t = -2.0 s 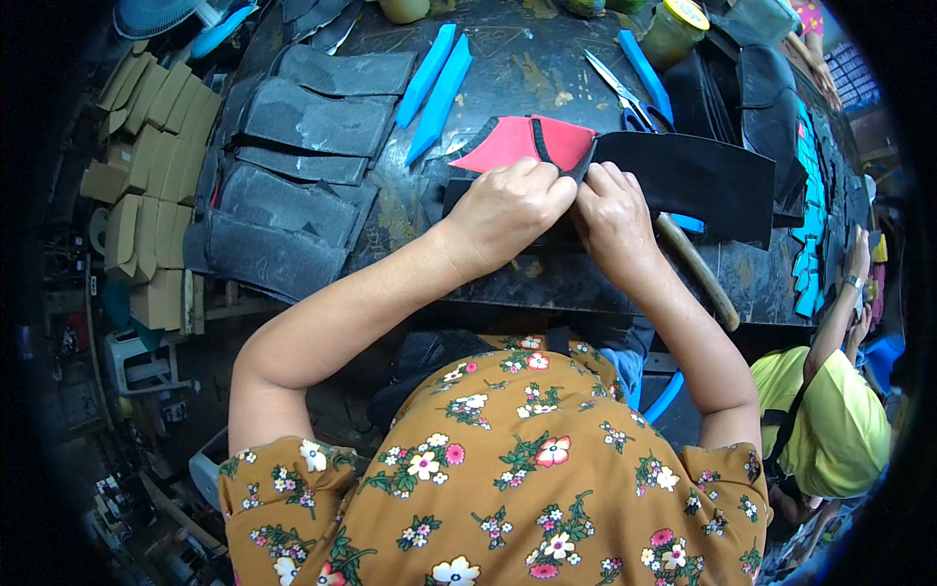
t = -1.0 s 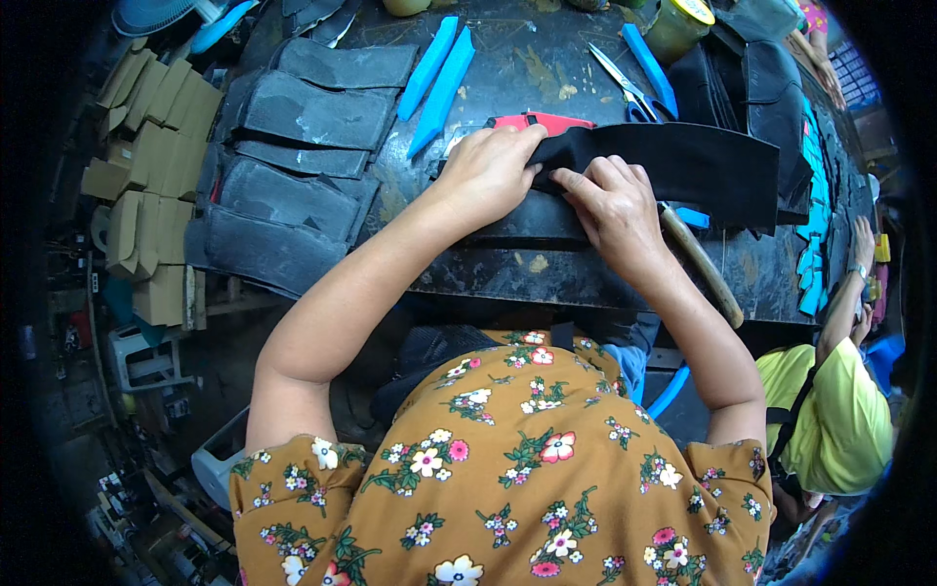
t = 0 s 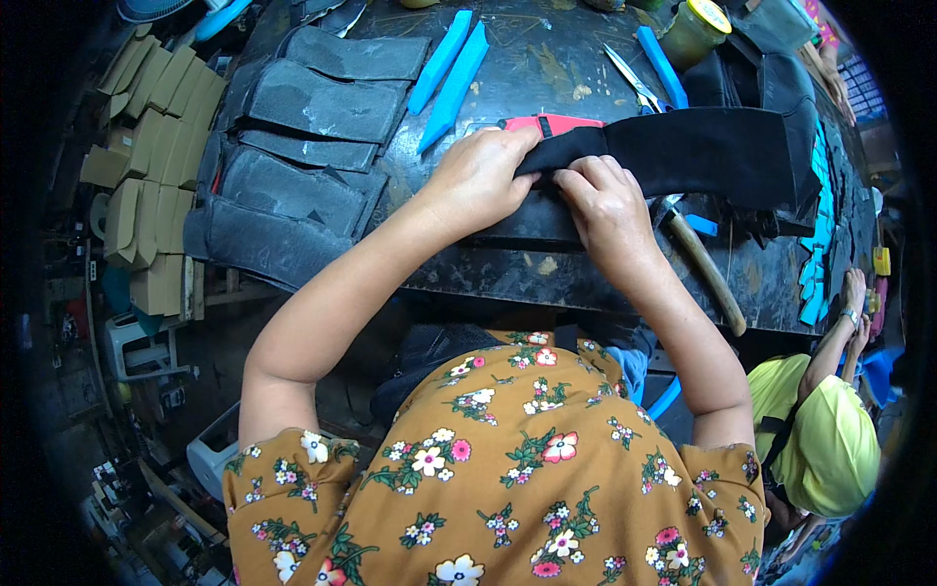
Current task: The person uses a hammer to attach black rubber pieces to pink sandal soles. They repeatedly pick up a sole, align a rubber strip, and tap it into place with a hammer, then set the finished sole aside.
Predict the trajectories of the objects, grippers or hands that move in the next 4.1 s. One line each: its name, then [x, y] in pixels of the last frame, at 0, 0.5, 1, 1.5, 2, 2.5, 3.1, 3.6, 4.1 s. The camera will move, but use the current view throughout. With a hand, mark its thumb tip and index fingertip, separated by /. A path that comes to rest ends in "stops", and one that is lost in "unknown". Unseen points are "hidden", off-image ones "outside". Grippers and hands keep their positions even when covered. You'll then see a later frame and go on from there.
black shoe upper with pink lining: [606, 146] [603, 145] [633, 167] [638, 173] [640, 173] [620, 173] [623, 152] [601, 149] [593, 142]
hammer with wooden handle: [694, 251] [694, 251] [694, 251] [694, 251] [694, 251] [694, 251] [694, 251] [694, 251] [721, 241]
left hand: [527, 176]/[528, 144] [522, 171]/[523, 128] [527, 143]/[509, 122] [538, 171]/[523, 151] [547, 181]/[535, 152] [487, 122]/[467, 122] [604, 162]/[583, 138] [573, 151]/[556, 125] [555, 119]/[542, 117]
right hand: [573, 198]/[559, 181] [558, 205]/[534, 175] [583, 213]/[567, 190] [586, 211]/[571, 190] [585, 210]/[570, 191] [548, 220]/[544, 178] [509, 255]/[494, 197] [529, 270]/[513, 207] [713, 260]/[716, 260]

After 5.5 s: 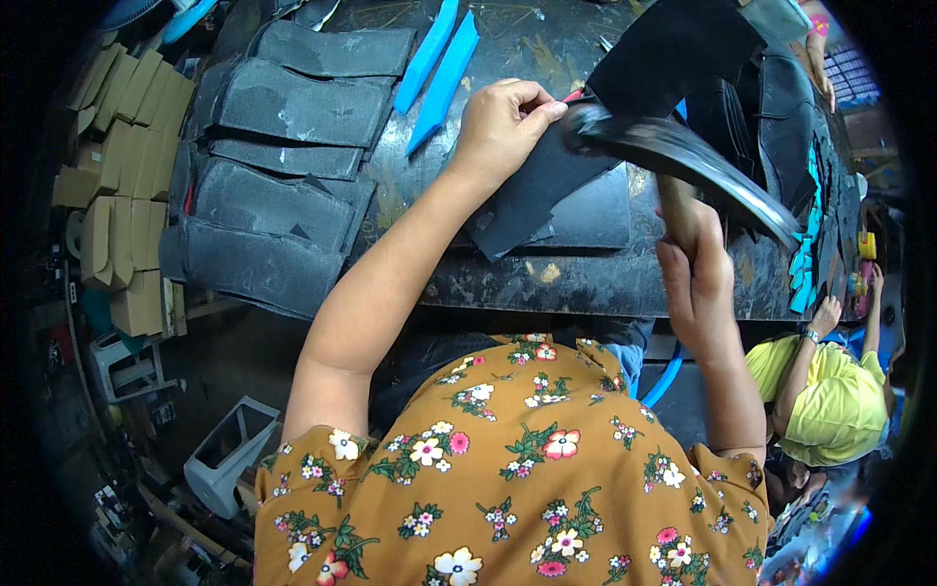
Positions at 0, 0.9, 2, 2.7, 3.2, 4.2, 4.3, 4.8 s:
black shoe upper with pink lining: [586, 135] [569, 161] [518, 241] [491, 230] [370, 110] [509, 248] [508, 242] [541, 136]
hammer with wooden handle: [678, 198] [623, 200] [663, 180] [614, 179] [656, 141] [708, 156] [682, 171] [789, 212]
left hand: [564, 112]/[550, 110] [494, 165]/[510, 144] [476, 242]/[480, 229] [463, 242]/[464, 222] [357, 192]/[339, 134] [504, 225]/[500, 210] [504, 222]/[500, 208] [513, 32]/[490, 21]
right hand: [652, 237]/[670, 198] [626, 235]/[639, 213] [634, 203]/[640, 161] [627, 189]/[635, 164] [658, 184]/[670, 176] [672, 194]/[681, 184] [655, 209]/[666, 199] [738, 229]/[722, 192]

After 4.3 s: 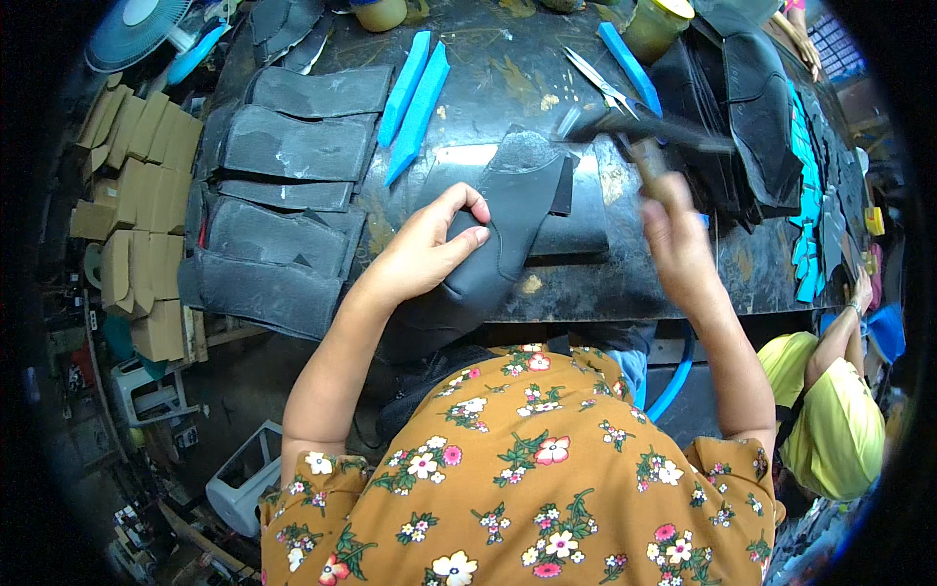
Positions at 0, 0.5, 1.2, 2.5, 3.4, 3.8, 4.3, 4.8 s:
black shoe upper with pink lining: [483, 256] [509, 153] [491, 138] [538, 155] [751, 75] [763, 87] [746, 94] [746, 94]
hammer with wooden handle: [651, 168] [754, 193] [676, 238] hidden [681, 255] stops
black shoe upper with pink lining: [253, 293] [253, 293] [253, 293] [253, 293] [253, 293] [262, 302] [288, 265] [189, 309]
left hand: [485, 239]/[480, 225] [481, 56]/[460, 48] [453, 48]/[432, 38] [513, 119]/[509, 82] [286, 202]/[272, 183] [259, 288]/[250, 266] [297, 237]/[286, 223] [152, 341]/[137, 322]
right hand: [631, 211]/[643, 199] [704, 218]/[687, 183] [679, 258]/[692, 247] [614, 223]/[607, 210] [786, 60]/[786, 42] [787, 63]/[794, 44] [430, 145]/[400, 98] [308, 265]/[310, 226]

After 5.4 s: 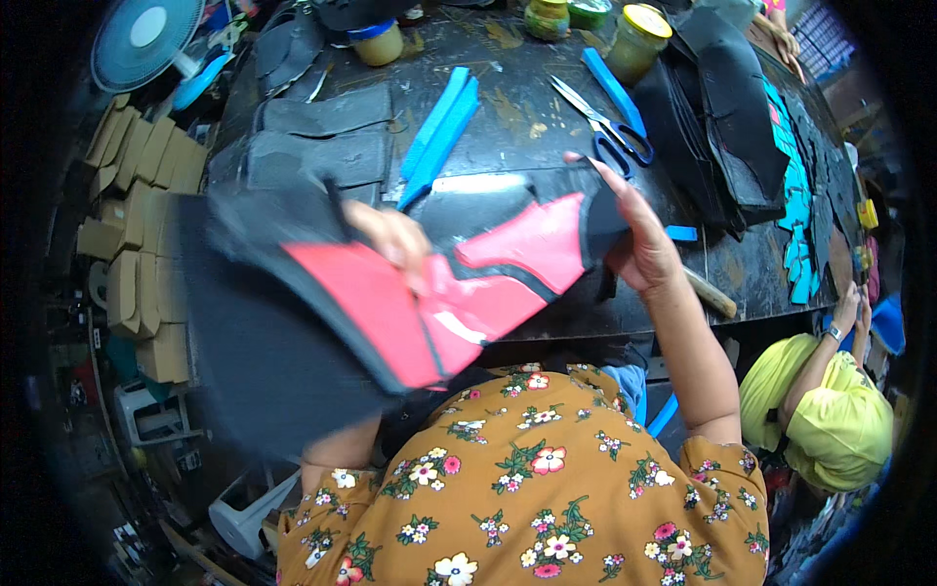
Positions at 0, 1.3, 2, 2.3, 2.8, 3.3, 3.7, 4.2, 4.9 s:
hammer with wooden handle: [691, 278] [609, 237] [611, 235] [599, 249] [594, 250] [622, 229] [610, 231] [599, 242] [587, 253]
black shoe upper with pink lining: [447, 300] [475, 316] [476, 321] [475, 318] [475, 321] [507, 288] stops
left hand: [330, 282]/[381, 268] [518, 248]/[528, 222] [513, 252]/[528, 232] [504, 260]/[517, 236] [500, 262]/[510, 246] [530, 227]/[537, 210] [519, 240]/[529, 227] [506, 252]/[515, 232] [498, 256]/[503, 238]
right hand: [610, 196]/[566, 171] [616, 268]/[620, 230] [613, 269]/[614, 220] [607, 276]/[611, 244] [595, 281]/[599, 245] [622, 258]/[630, 232] [610, 258]/[611, 219] [607, 270]/[607, 238] [595, 283]/[596, 253]

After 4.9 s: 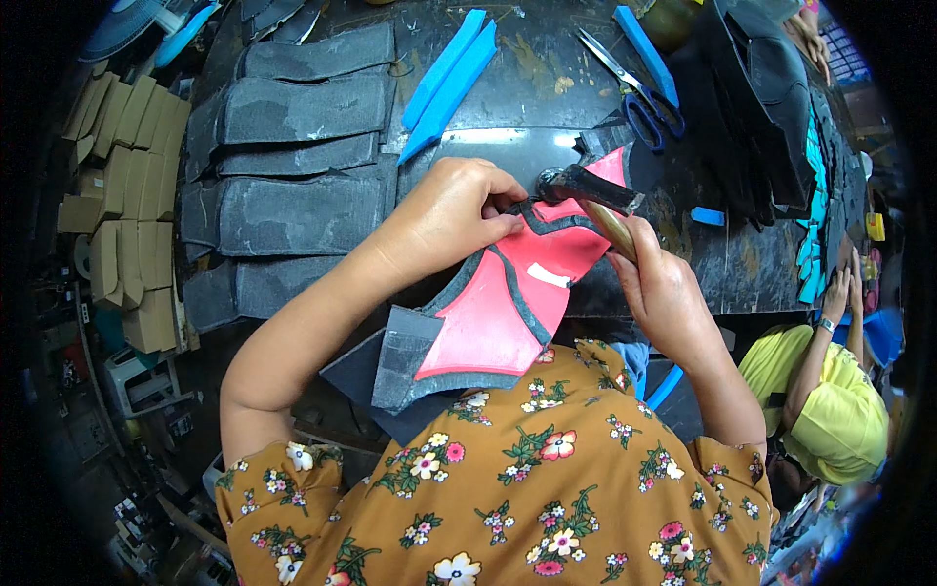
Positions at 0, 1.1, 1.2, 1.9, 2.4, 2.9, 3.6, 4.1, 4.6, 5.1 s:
hammer with wooden handle: [612, 229] [650, 220] [670, 219] [623, 212] [620, 221] [615, 236] [623, 202] [613, 224] [622, 211] [615, 228]
black shoe upper with pink lining: [527, 264] [551, 255] [566, 240] [570, 232] [569, 234] [568, 238] [586, 206] [584, 214] stops
left hand: [512, 223]/[518, 202] [524, 217]/[533, 195] [532, 209]/[542, 186] [530, 216]/[544, 196] [526, 223]/[534, 197] [520, 230]/[531, 209] [537, 209]/[542, 185] [533, 220]/[541, 192] [537, 231]/[538, 213] [535, 232]/[537, 213]
right hand: [616, 261]/[620, 228] [647, 260]/[648, 224] [657, 258]/[659, 218] [630, 240]/[632, 196] [620, 248]/[625, 199] [615, 261]/[615, 201] [627, 233]/[628, 175] [620, 247]/[622, 185] [621, 246]/[625, 185] [626, 260]/[626, 198]

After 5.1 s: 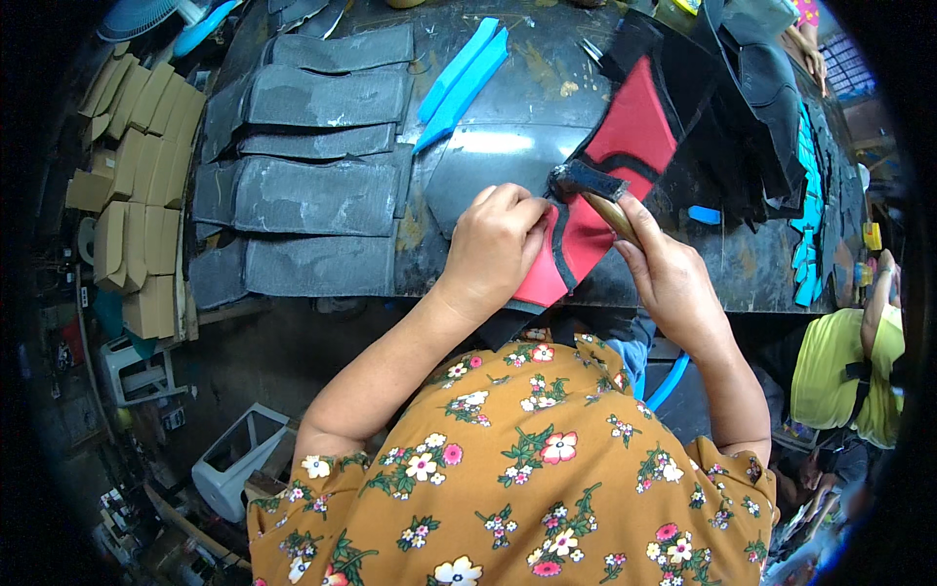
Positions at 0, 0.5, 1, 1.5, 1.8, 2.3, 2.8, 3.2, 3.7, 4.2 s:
hammer with wooden handle: [615, 217] [633, 190] [640, 183] [635, 191] [636, 189] [613, 209] [604, 220] [636, 209] [642, 241] [728, 285]
black shoe upper with pink lining: [589, 205] [603, 170] [600, 172] [602, 169] [613, 156] [614, 155] [614, 155] [615, 154] [618, 159] [619, 171]
left hand: [540, 221]/[542, 203] [553, 193]/[550, 168] [555, 198]/[553, 179] [544, 218]/[545, 199] [558, 202]/[559, 181] [548, 218]/[543, 197] [532, 229]/[527, 213] [532, 231]/[527, 216] [516, 220]/[511, 155] [581, 197]/[587, 145]
right hand: [625, 248]/[625, 189] [641, 223]/[640, 167] [625, 219]/[631, 159] [624, 221]/[624, 163] [626, 223]/[629, 171] [622, 234]/[622, 184] [611, 251]/[613, 198] [615, 243]/[617, 193] [643, 270]/[644, 229] [758, 236]/[783, 213]

